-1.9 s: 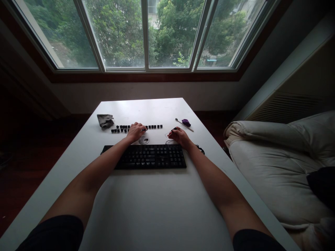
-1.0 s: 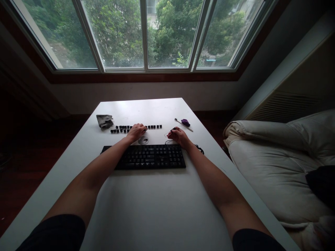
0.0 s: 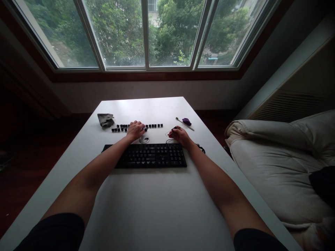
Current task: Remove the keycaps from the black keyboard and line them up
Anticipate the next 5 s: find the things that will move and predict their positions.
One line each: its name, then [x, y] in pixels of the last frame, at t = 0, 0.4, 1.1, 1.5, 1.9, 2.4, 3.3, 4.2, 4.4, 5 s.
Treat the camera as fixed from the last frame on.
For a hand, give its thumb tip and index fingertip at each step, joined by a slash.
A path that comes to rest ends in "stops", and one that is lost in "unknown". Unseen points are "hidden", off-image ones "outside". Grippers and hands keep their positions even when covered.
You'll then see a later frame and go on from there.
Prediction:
wire keycap puller with black handle: [173, 130] [173, 130] [173, 130] [173, 130] [173, 130] [162, 130] [147, 139] [150, 138] [150, 137] [152, 135]
left hand: [145, 130]/[145, 128] [144, 130]/[144, 129] [144, 131]/[145, 129] [143, 131]/[146, 128] [144, 128]/[145, 126] [142, 142]/[144, 142] [142, 144]/[144, 144] [147, 148]/[148, 147] [147, 147]/[147, 146] [149, 143]/[149, 141]
right hand: [173, 130]/[175, 130] [173, 130]/[176, 130] [173, 130]/[175, 130] [173, 130]/[175, 130] [173, 130]/[175, 130] [160, 134]/[162, 130] [148, 144]/[146, 143] [150, 141]/[150, 140] [150, 140]/[150, 139] [152, 137]/[152, 136]

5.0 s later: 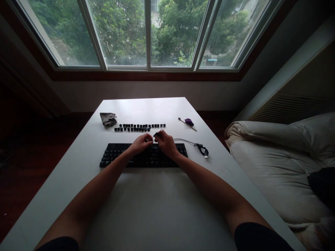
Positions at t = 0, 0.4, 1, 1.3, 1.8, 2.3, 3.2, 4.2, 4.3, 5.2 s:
wire keycap puller with black handle: [157, 135] [156, 136] [156, 137] [156, 137] [157, 136] [157, 136] [159, 138] [167, 131] stops
black keycap: [151, 143] [150, 139] [149, 140] [147, 138] [145, 137] [145, 137] hidden [145, 137] [145, 136] [152, 130]
left hand: [153, 142]/[153, 140] [153, 140]/[152, 140] [152, 140]/[151, 141] [150, 139]/[149, 138] [151, 138]/[151, 135] [151, 138]/[151, 136] [151, 145]/[157, 144] [146, 139]/[148, 137] [146, 138]/[148, 136] [153, 130]/[154, 129]
right hand: [156, 137]/[156, 136] [155, 139]/[154, 139] [154, 139]/[154, 139] [154, 139]/[156, 140] [154, 139]/[156, 140] [156, 137]/[157, 139] [158, 138]/[160, 139] [166, 131]/[168, 132] stops

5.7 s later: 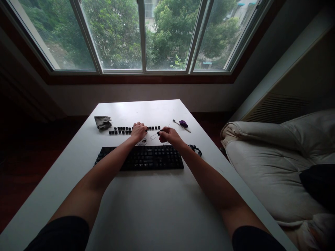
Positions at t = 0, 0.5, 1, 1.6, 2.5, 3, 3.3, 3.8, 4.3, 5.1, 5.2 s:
wire keycap puller with black handle: [160, 132] [160, 132] [159, 132] [155, 135] [150, 144] [148, 145] [151, 141] [154, 138] [152, 141] [151, 139] [152, 138]
left hand: [147, 132]/[147, 131] [144, 130]/[146, 130] [144, 130]/[149, 131] [146, 146]/[148, 147] [147, 150]/[147, 150] stops
right hand: [158, 133]/[161, 133] [158, 133]/[160, 134] [158, 133]/[160, 133] [154, 137]/[154, 136] [152, 147]/[149, 147] [150, 148]/[148, 148] [151, 144]/[150, 143] stops

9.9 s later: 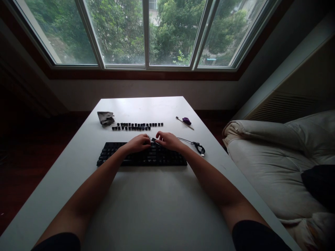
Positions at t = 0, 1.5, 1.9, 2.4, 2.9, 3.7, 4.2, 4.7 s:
right hand: [157, 142]/[157, 139] [155, 139]/[154, 137] [155, 141]/[152, 139] [154, 145]/[151, 143] [154, 147]/[153, 146] [155, 145]/[153, 144] [157, 143]/[154, 141] [157, 142]/[156, 141]

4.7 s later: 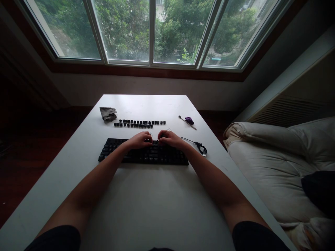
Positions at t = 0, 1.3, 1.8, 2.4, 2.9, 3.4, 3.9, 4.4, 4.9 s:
wire keycap puller with black handle: [160, 139] [157, 140] [156, 140] [158, 138] [158, 139] [159, 139] [161, 136] [163, 133] [164, 132]
black keycap: hidden hidden hidden [154, 142] [154, 142] [154, 142] [154, 139] [151, 136] [150, 133]
left hand: [152, 145]/[153, 144] [152, 144]/[152, 144] [152, 144]/[151, 143] [153, 145]/[153, 143] [153, 145]/[152, 143] [153, 146]/[152, 143] [154, 140]/[154, 141] [151, 134]/[156, 134] [152, 134]/[153, 132]
right hand: [160, 141]/[158, 139] [158, 143]/[155, 142] [157, 144]/[154, 142] [157, 140]/[156, 140] [156, 141]/[156, 140] [157, 139]/[157, 139] [158, 137]/[158, 136] [160, 136]/[159, 134] [161, 134]/[159, 132]

